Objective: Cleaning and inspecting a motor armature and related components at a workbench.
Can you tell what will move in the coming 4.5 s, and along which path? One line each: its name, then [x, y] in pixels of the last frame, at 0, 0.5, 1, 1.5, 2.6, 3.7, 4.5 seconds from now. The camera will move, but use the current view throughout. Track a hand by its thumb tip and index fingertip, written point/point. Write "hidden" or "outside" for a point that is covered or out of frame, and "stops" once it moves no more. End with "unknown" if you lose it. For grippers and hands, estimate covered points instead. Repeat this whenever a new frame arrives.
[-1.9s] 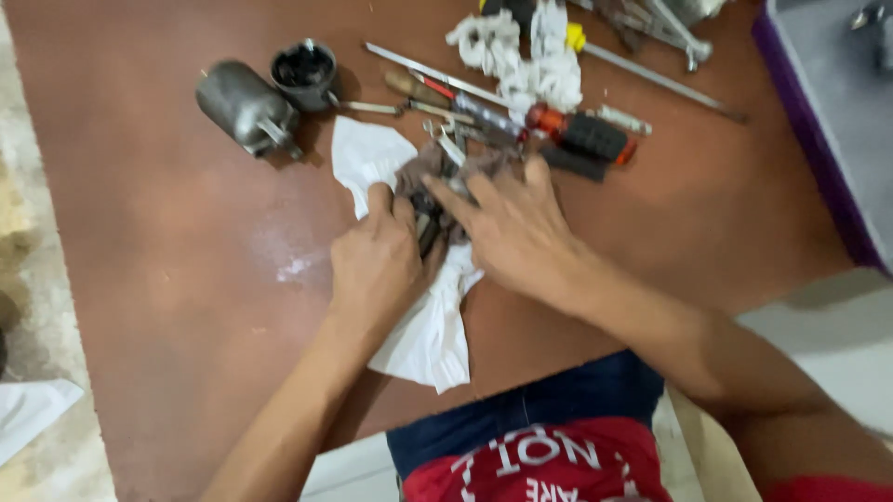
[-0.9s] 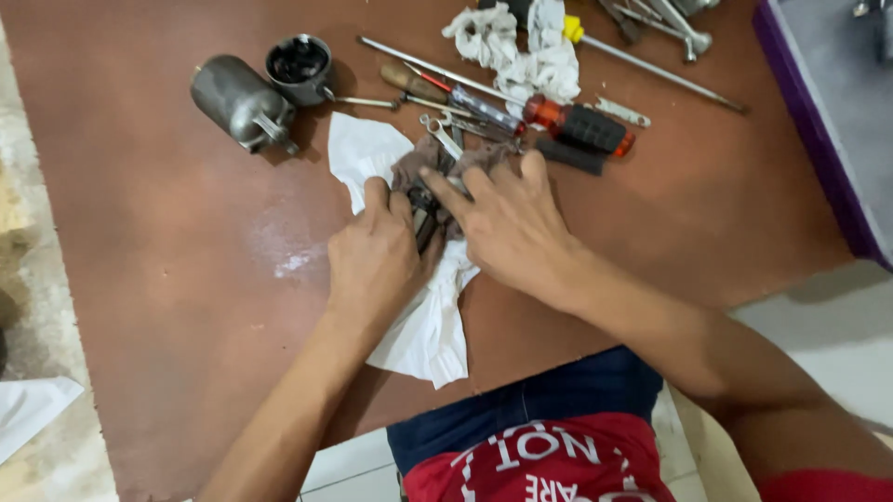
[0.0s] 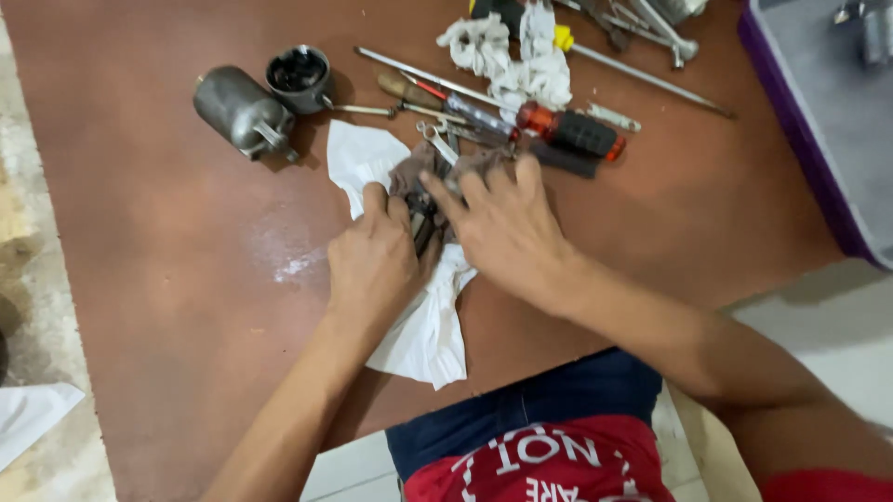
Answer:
motor armature: [423, 223] [419, 214] stops
thin grey abrasive strip: [449, 188] [438, 155] [460, 191] [455, 178] hidden hidden [445, 179]
right hand: [458, 197]/[421, 172] [491, 196]/[442, 147] [481, 226]/[435, 171] [474, 203]/[433, 163] [471, 213]/[434, 173] [466, 212]/[425, 170] [465, 209]/[424, 165]

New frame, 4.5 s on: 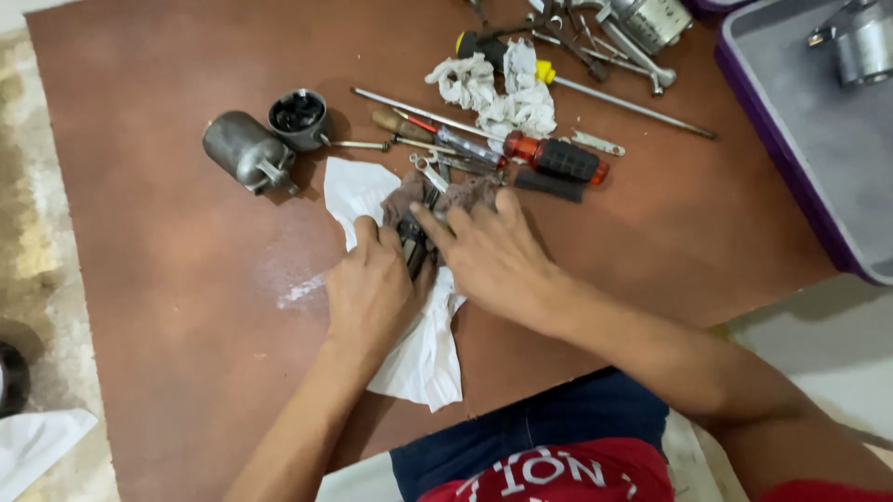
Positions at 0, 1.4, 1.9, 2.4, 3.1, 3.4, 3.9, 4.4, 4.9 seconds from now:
motor armature: [414, 243] [418, 245] [414, 250] [414, 253] [413, 262] [414, 264] [417, 265] [416, 266] [415, 254]
thin grey abrasive strip: [438, 216] [448, 217] [443, 231] [450, 227] [428, 221] [422, 217] [414, 219] [416, 223] [444, 215]
left hand: [429, 265]/[387, 254] [434, 270]/[386, 257] [436, 274]/[381, 253] [437, 285]/[384, 253] [440, 287]/[386, 253] [441, 290]/[388, 256] stops
right hand: [457, 243]/[418, 204] [475, 244]/[438, 207] [469, 252]/[433, 218] [457, 251]/[446, 215] [431, 254]/[415, 242] [427, 250]/[417, 245] [426, 244]/[425, 241] [430, 249]/[424, 240] [457, 235]/[438, 198]

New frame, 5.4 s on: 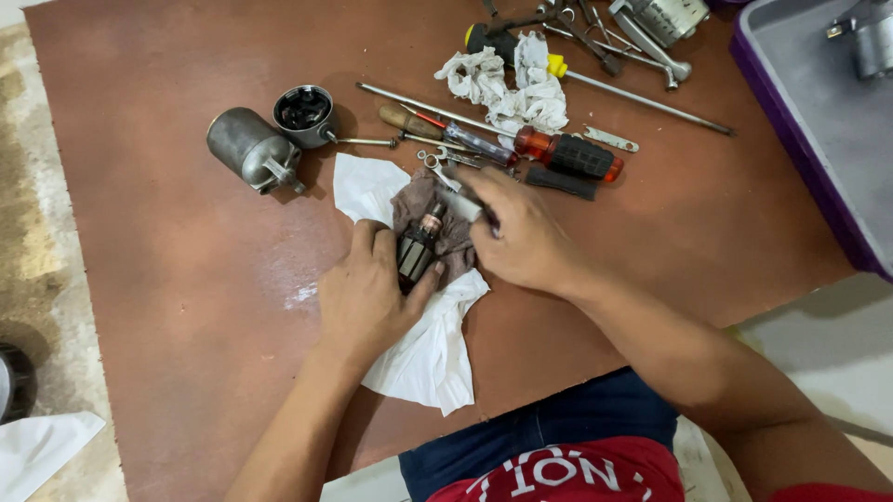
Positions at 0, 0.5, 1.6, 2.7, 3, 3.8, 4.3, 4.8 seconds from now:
thin grey abrasive strip: [465, 204] [451, 216] [427, 218] [422, 216] [422, 213] [421, 208] [438, 210] [435, 215]
left hand: [434, 274]/[391, 251] [437, 274]/[393, 252] [440, 273]/[395, 256] [437, 270]/[396, 258] [430, 275]/[397, 257] [434, 276]/[402, 251] [428, 266]/[405, 232] [449, 280]/[404, 222]
right hand: [478, 220]/[451, 182] [452, 216]/[455, 209] [453, 238]/[431, 215] [447, 226]/[437, 219] [445, 227]/[438, 220] [447, 223]/[428, 206] [463, 234]/[442, 213] [461, 243]/[429, 217]

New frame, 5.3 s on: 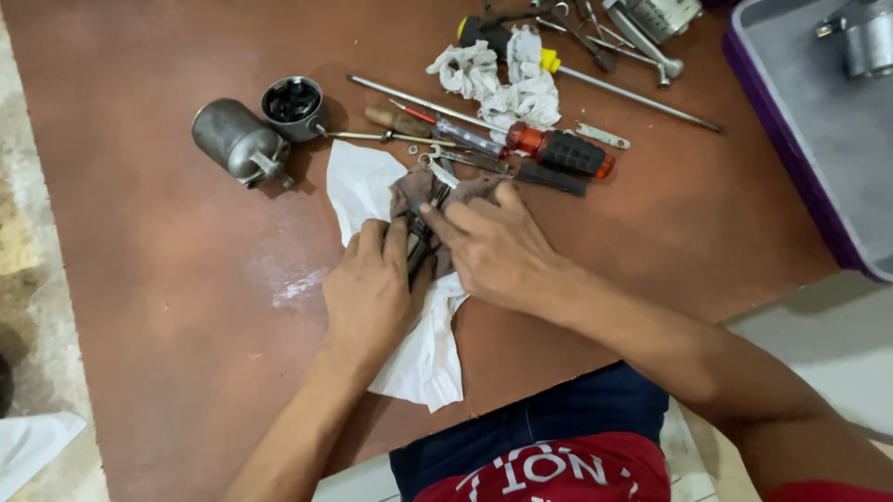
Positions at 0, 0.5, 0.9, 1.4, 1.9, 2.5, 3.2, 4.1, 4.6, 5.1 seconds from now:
thin grey abrasive strip: [421, 209] [428, 206] [424, 206] hidden hidden hidden [444, 220] [442, 221] [444, 226] [448, 200]
left hand: [428, 271]/[399, 222] [424, 268]/[398, 222] [428, 268]/[401, 223] [428, 267]/[398, 220] [426, 264]/[398, 220] [426, 261]/[402, 224] [417, 248]/[404, 228] stops
right hand: [453, 239]/[424, 209] [453, 241]/[423, 211] [451, 235]/[424, 207] [448, 230]/[423, 201] [454, 238]/[423, 211] [455, 234]/[428, 204] [459, 240]/[428, 213] [446, 237]/[424, 214] [449, 238]/[424, 218] [455, 220]/[427, 197]

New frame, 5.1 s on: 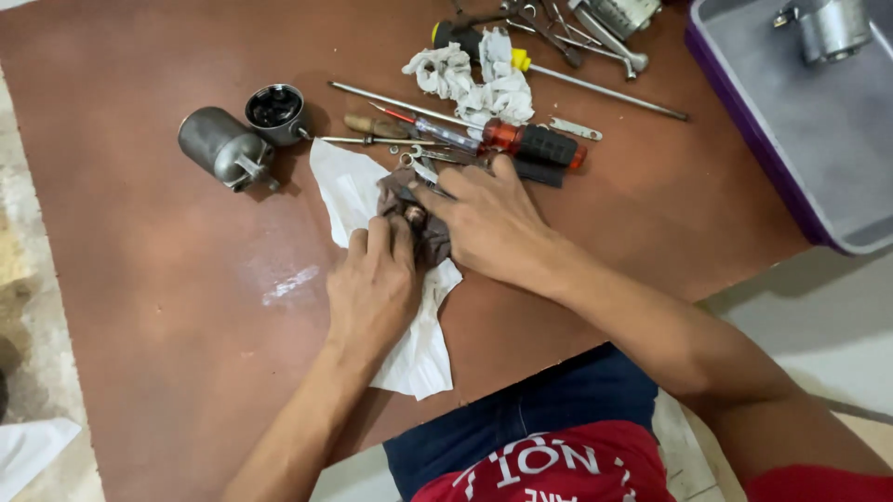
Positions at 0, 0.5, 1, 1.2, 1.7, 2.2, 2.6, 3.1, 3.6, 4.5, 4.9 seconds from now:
motor armature: [414, 227] [420, 228] [417, 240] [418, 244] [386, 234] [361, 233] [310, 215] [335, 218] [356, 232] [364, 252] [379, 254]
thin grey abrasive strip: [431, 188] [448, 201] [466, 214] [463, 217] [445, 180] [450, 171] [468, 208] [473, 203] stops
crumpled stained tissue: [440, 71] [440, 71] [440, 71] [440, 71] [440, 71] [440, 71] [440, 71] [452, 69] [410, 155] [388, 231] [419, 228]
left hand: [408, 246]/[394, 220] [425, 251]/[400, 210] [433, 269]/[401, 217] [434, 273]/[408, 225] [404, 254]/[379, 221] [326, 220]/[357, 242] [268, 193]/[289, 218] [298, 211]/[329, 219] [309, 202]/[343, 231] [337, 215]/[354, 262] [341, 228]/[385, 236]
right hand: [447, 214]/[418, 192] [469, 230]/[431, 205] [461, 237]/[427, 209] [461, 239]/[424, 215] [457, 210]/[423, 182] [461, 196]/[444, 161] [452, 224]/[469, 214] [485, 103]/[485, 67] [407, 183]/[426, 189] [394, 248]/[376, 225] [395, 206]/[394, 209]

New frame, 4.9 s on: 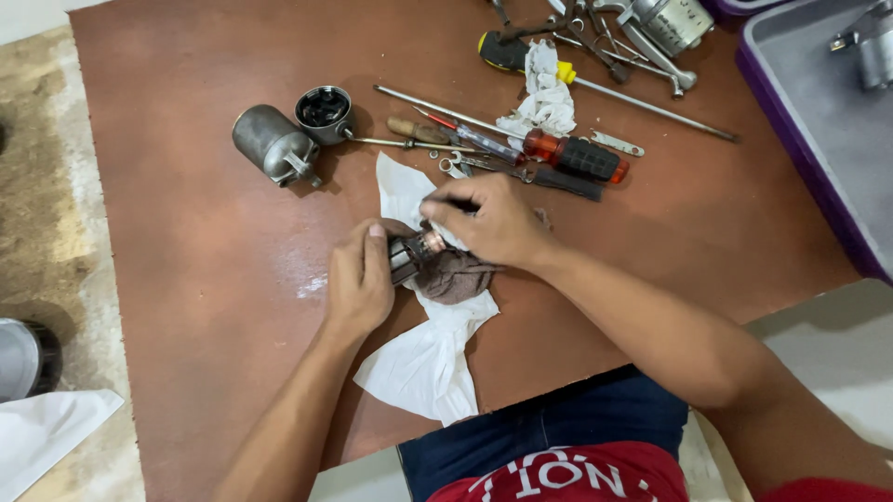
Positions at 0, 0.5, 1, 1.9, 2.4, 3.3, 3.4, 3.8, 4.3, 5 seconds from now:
motor armature: [407, 255] [411, 247] [418, 253] [415, 249] [422, 249] [420, 249] [423, 249] stops
crumpled stained tissue: [446, 231] [488, 181] [462, 234] [468, 221] [477, 223] [457, 214] [461, 210] [463, 225] [459, 213] [478, 248]
left hand: [372, 228]/[414, 238] [372, 233]/[408, 234] [393, 248]/[418, 236] [376, 229]/[419, 213] [453, 281]/[427, 222] [439, 285]/[427, 222] stops
right hand: [425, 210]/[424, 213] [502, 144]/[491, 137] [434, 233]/[433, 229] [443, 231]/[439, 227] [458, 233]/[451, 226] [469, 252]/[424, 246] [478, 242]/[433, 239] [469, 261]/[421, 256] [472, 255]/[419, 234] [458, 260]/[422, 233]

